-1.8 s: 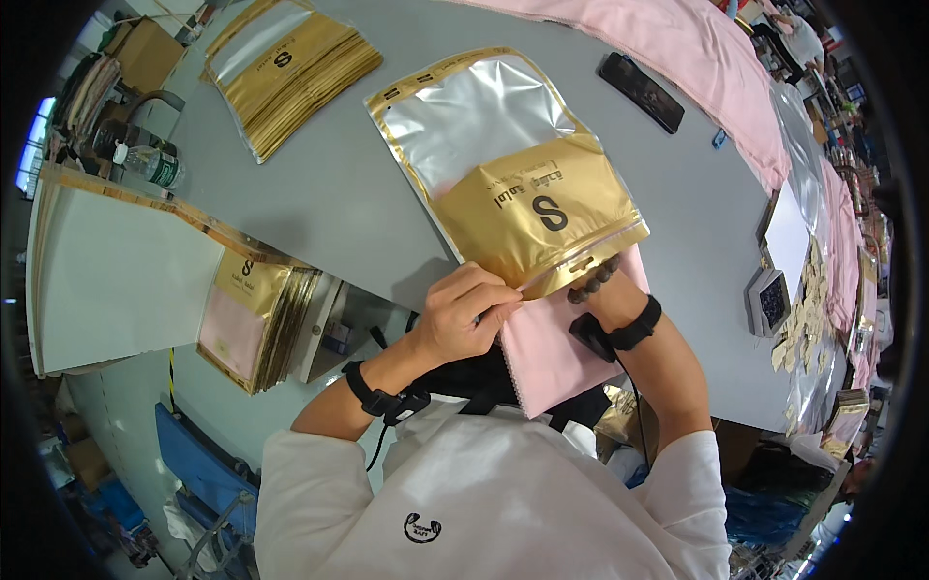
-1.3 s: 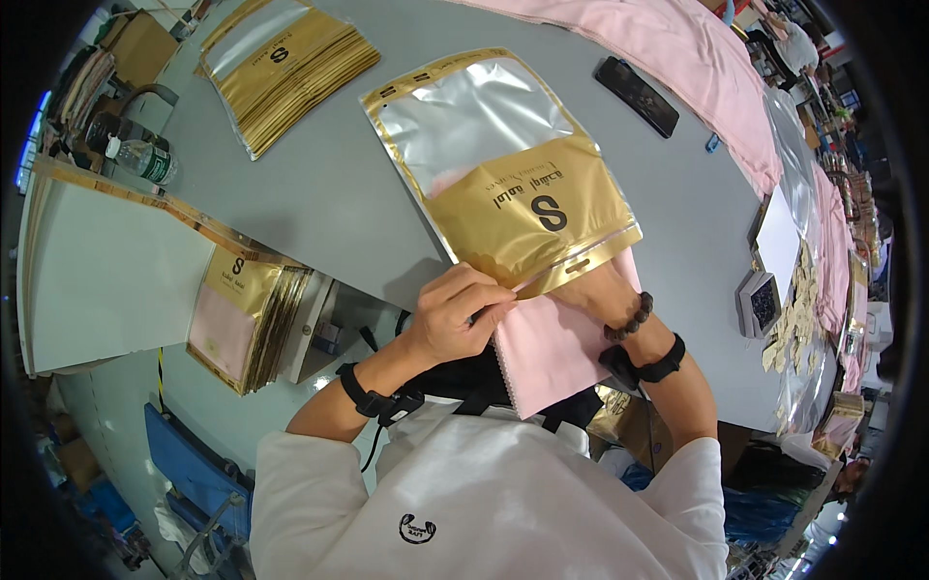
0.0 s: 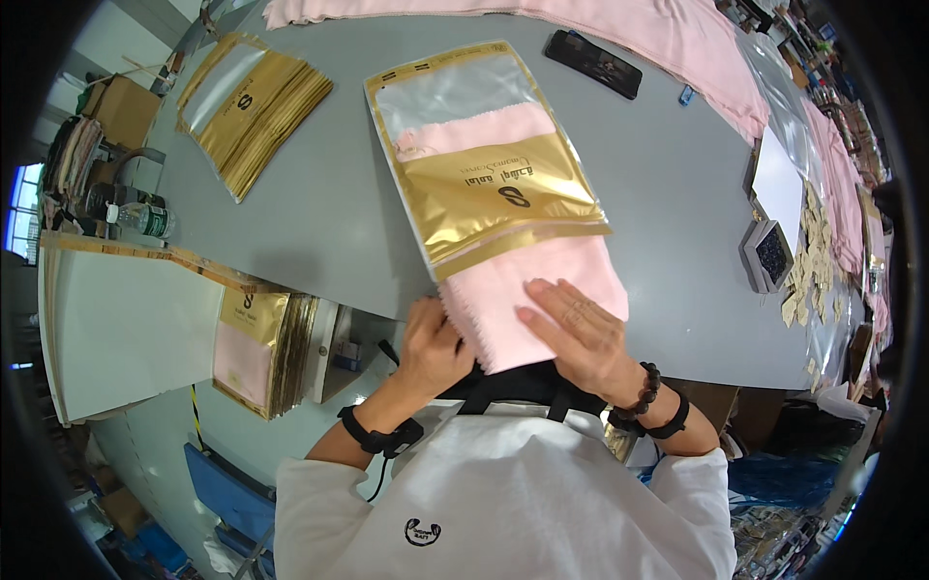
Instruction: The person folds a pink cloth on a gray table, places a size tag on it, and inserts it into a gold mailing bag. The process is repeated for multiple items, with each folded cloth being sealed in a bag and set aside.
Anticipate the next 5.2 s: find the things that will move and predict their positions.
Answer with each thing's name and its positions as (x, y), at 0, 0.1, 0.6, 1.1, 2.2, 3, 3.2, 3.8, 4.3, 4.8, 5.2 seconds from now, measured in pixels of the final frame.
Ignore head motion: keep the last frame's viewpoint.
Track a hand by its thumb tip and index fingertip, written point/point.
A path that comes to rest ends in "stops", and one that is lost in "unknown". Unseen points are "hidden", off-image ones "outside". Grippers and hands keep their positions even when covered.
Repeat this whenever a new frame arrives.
gold mailing bag with clear window: (482, 157) (476, 162) (480, 136) (479, 218) (450, 231) (498, 221) (517, 209) (324, 303) (251, 341) (241, 347) (241, 347)
folded pink cloth: (520, 283) (508, 288) (502, 251) (472, 174) (469, 185) (481, 180) (483, 163) hidden hidden hidden hidden
pink cloth: (624, 22) (624, 22) (624, 22) (624, 22) (624, 22) (624, 22) (624, 22) (624, 22) (624, 22) (624, 22) outside
left hand: (479, 325)/(472, 311) (493, 334)/(493, 307) (498, 291)/(493, 265) (459, 349)/(457, 334) (464, 355)/(471, 353) (472, 341)/(497, 348) (482, 340)/(499, 347) (304, 358)/(307, 346) (262, 358)/(274, 353) (224, 324)/(238, 317) (286, 156)/(309, 158)
right hand: (552, 333)/(519, 311) (549, 337)/(514, 312) (552, 290)/(516, 248) (541, 386)/(547, 384) (483, 360)/(480, 380) (590, 289)/(587, 264) (597, 264)/(599, 238) (536, 348)/(529, 324) (564, 333)/(556, 321) (643, 135)/(644, 137) (653, 53)/(655, 51)

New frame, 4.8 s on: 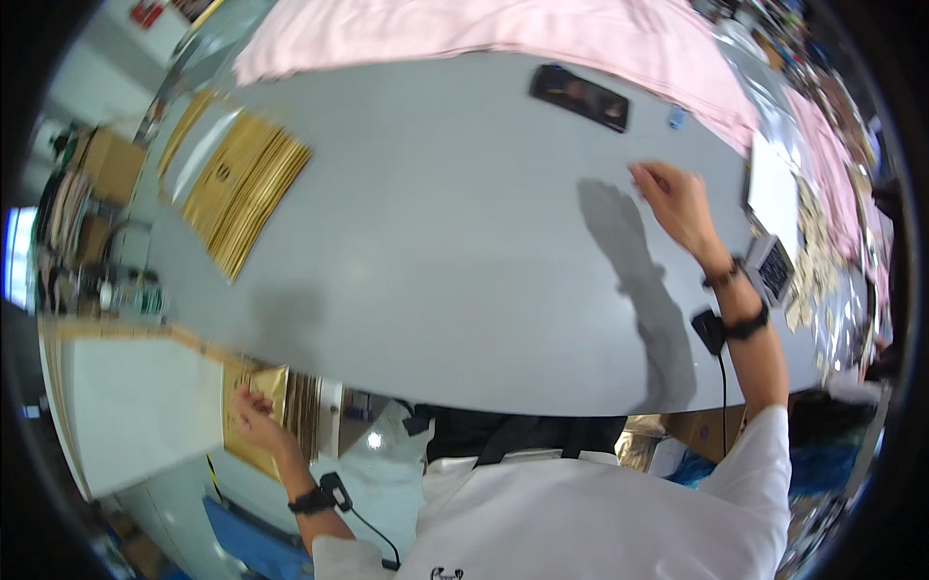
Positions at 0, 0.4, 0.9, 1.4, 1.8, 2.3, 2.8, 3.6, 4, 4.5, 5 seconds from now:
pink cloth: (530, 22) (556, 10) (566, 10) (572, 11) (607, 3) outside (554, 14) (601, 62) (725, 145) (573, 176) (763, 256)
left hand: (234, 395)/(247, 386) (272, 243)/(297, 239) (557, 93)/(560, 108) (598, 42)/(579, 37) outside (498, 5)/(489, 6) (316, 33)/(308, 41) (583, 148)/(601, 123) (396, 146)/(405, 129) outside unknown
right hand: (637, 172)/(637, 172) (637, 72)/(639, 69) (651, 52)/(651, 50) (649, 47)/(649, 45) (686, 73)/(682, 65) (831, 182)/(831, 160) (860, 285)/(856, 277) (625, 140)/(609, 105) unknown

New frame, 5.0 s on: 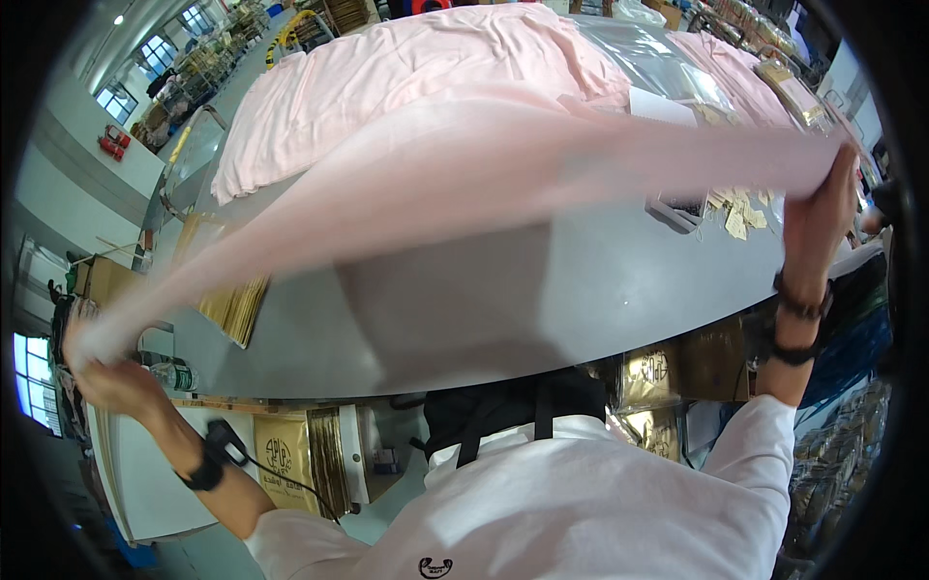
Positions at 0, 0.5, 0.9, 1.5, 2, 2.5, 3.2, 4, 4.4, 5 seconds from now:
pink cloth: (472, 167) (469, 263) (468, 268) (460, 291) (473, 311) (476, 243) (490, 285) (455, 299) (462, 298) (484, 305)
left hand: (80, 343)/(88, 321) (288, 376)/(288, 367) (294, 225)/(288, 228) (272, 310)/(272, 302) (304, 271)/(293, 271) (243, 268)/(231, 256) (310, 369)/(305, 360) (305, 376)/(292, 352) (343, 312)/(328, 281) (313, 359)/(286, 344)
right hand: (848, 151)/(821, 122) (647, 311)/(642, 307) (578, 135)/(587, 129) (635, 224)/(620, 210) (598, 187)/(600, 174) (648, 171)/(641, 158) (658, 281)/(648, 249) (606, 273)/(599, 235) (606, 274)/(599, 233) (640, 155)/(644, 140)

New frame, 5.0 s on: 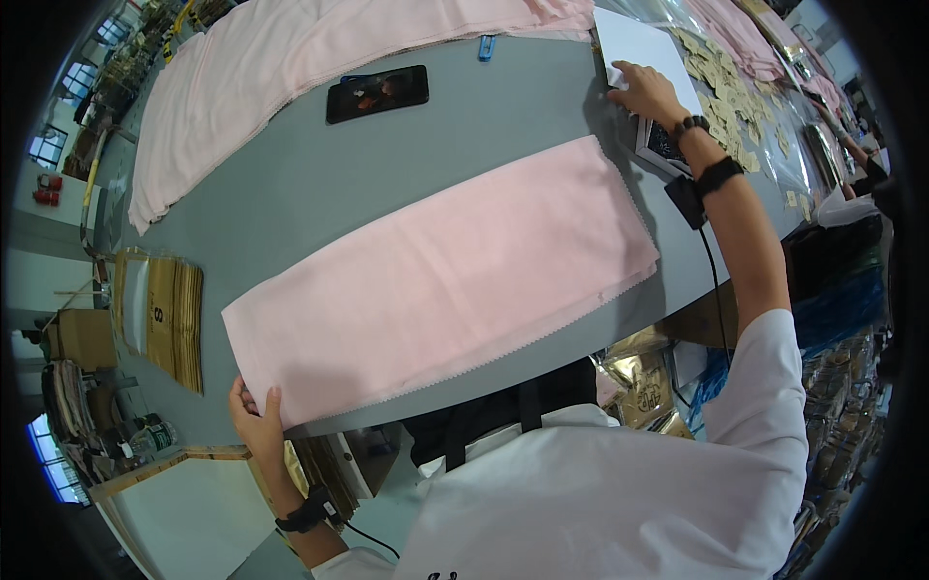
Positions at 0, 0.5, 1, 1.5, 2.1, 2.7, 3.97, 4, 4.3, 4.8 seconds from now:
pink cloth: (443, 283) (440, 284) (506, 249) (446, 282) (314, 319) (320, 340) (420, 273) (422, 275) (435, 271) (435, 271)
white backing card: (643, 55) (641, 43) (366, 283) (330, 327) hidden hidden hidden hidden hidden hidden
left hand: (273, 389)/(243, 377) (274, 389)/(247, 375) (287, 350)/(295, 337) (279, 394)/(280, 389) (230, 356)/(277, 339) (264, 371)/(247, 362) (325, 344)/(312, 311) (326, 345)/(313, 312) (335, 343)/(324, 311) (336, 342)/(328, 311)
right hand: (612, 88)/(615, 69) (634, 63)/(631, 57) (502, 304)/(473, 302) (634, 231)/(657, 224) (302, 407)/(274, 370) (402, 291)/(377, 278) (526, 190)/(518, 160) (546, 180)/(538, 156) (708, 132)/(710, 127) (714, 129)/(717, 131)

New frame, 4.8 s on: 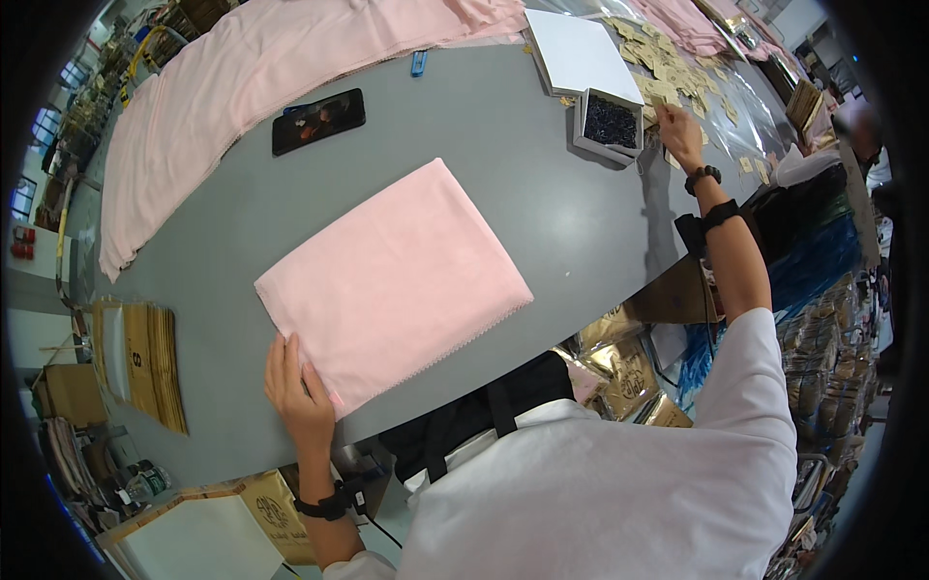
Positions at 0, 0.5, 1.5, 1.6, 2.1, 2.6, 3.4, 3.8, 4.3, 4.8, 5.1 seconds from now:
gold size tag with string: (656, 110) (475, 183) (464, 266) (464, 266) (464, 266) (464, 266) (464, 266) (464, 266) (464, 266) (447, 279) (435, 288)
small black safety pin: hidden hidden hidden hidden hidden (468, 241) (415, 343) (428, 355) (416, 354) (394, 333) (380, 349)
left hand: (304, 367)/(293, 338) (322, 372)/(292, 338) (326, 373)/(305, 346) (323, 372)/(303, 347) (312, 375)/(297, 353) (382, 366)/(374, 348) (410, 353)/(406, 354) (420, 364)/(420, 365) (409, 357)/(407, 359) (389, 344)/(387, 345) (371, 355)/(369, 358)
right hand: (656, 109)/(661, 111) (480, 200)/(457, 191) (608, 114)/(610, 113) (612, 113)/(613, 111) (610, 115)/(611, 109) (478, 241)/(469, 234) (430, 348)/(418, 334) (450, 364)/(437, 351) (432, 354)/(423, 347) (416, 327)/(417, 320) (403, 338)/(391, 326)

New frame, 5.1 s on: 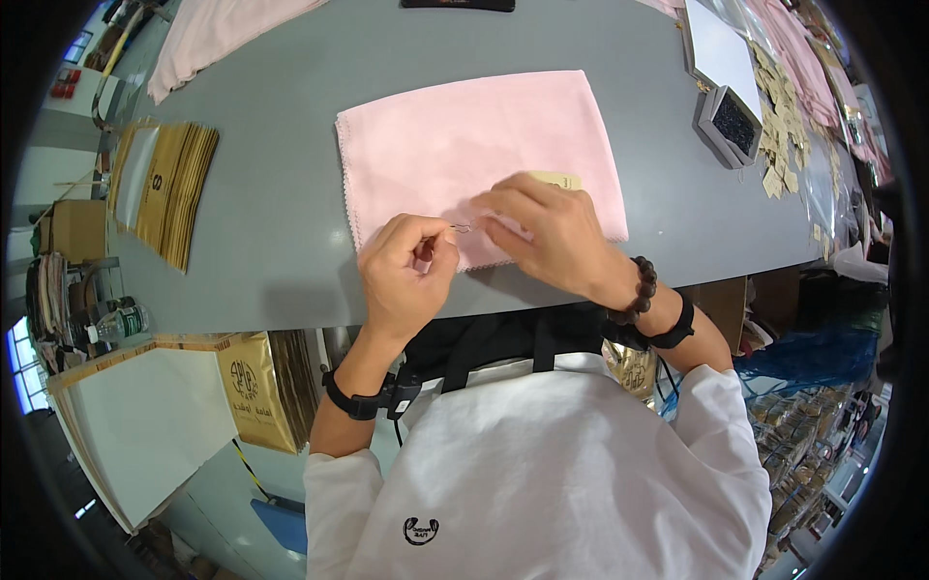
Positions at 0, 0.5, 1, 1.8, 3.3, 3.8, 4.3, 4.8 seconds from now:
pink cloth: (476, 162) (469, 171) (465, 167) (466, 165) (463, 167) (483, 158) (537, 124) (537, 124)
gold size tag with string: (556, 183) (515, 202) (494, 215) (491, 219) (478, 223) (542, 172) stops
small black safety pin: (460, 228) (417, 247) (393, 260) (392, 256) (382, 266) hidden hidden hidden
gold mailing bag with clear window: (145, 177) (145, 177) (145, 177) (145, 177) (145, 177) (142, 180) (143, 180) (248, 185)
left hand: (446, 231)/(444, 233) (364, 265)/(368, 251) (375, 269)/(373, 264) (376, 261)/(373, 255) (382, 271)/(386, 272) (165, 219)/(157, 211) (160, 224)/(157, 223) (328, 232)/(328, 237)
right hand: (490, 224)/(484, 206) (433, 244)/(438, 238) (412, 251)/(407, 249) (401, 254)/(403, 250) (396, 271)/(384, 258) (428, 257)/(410, 259) (429, 218)/(420, 192) (347, 234)/(342, 210)

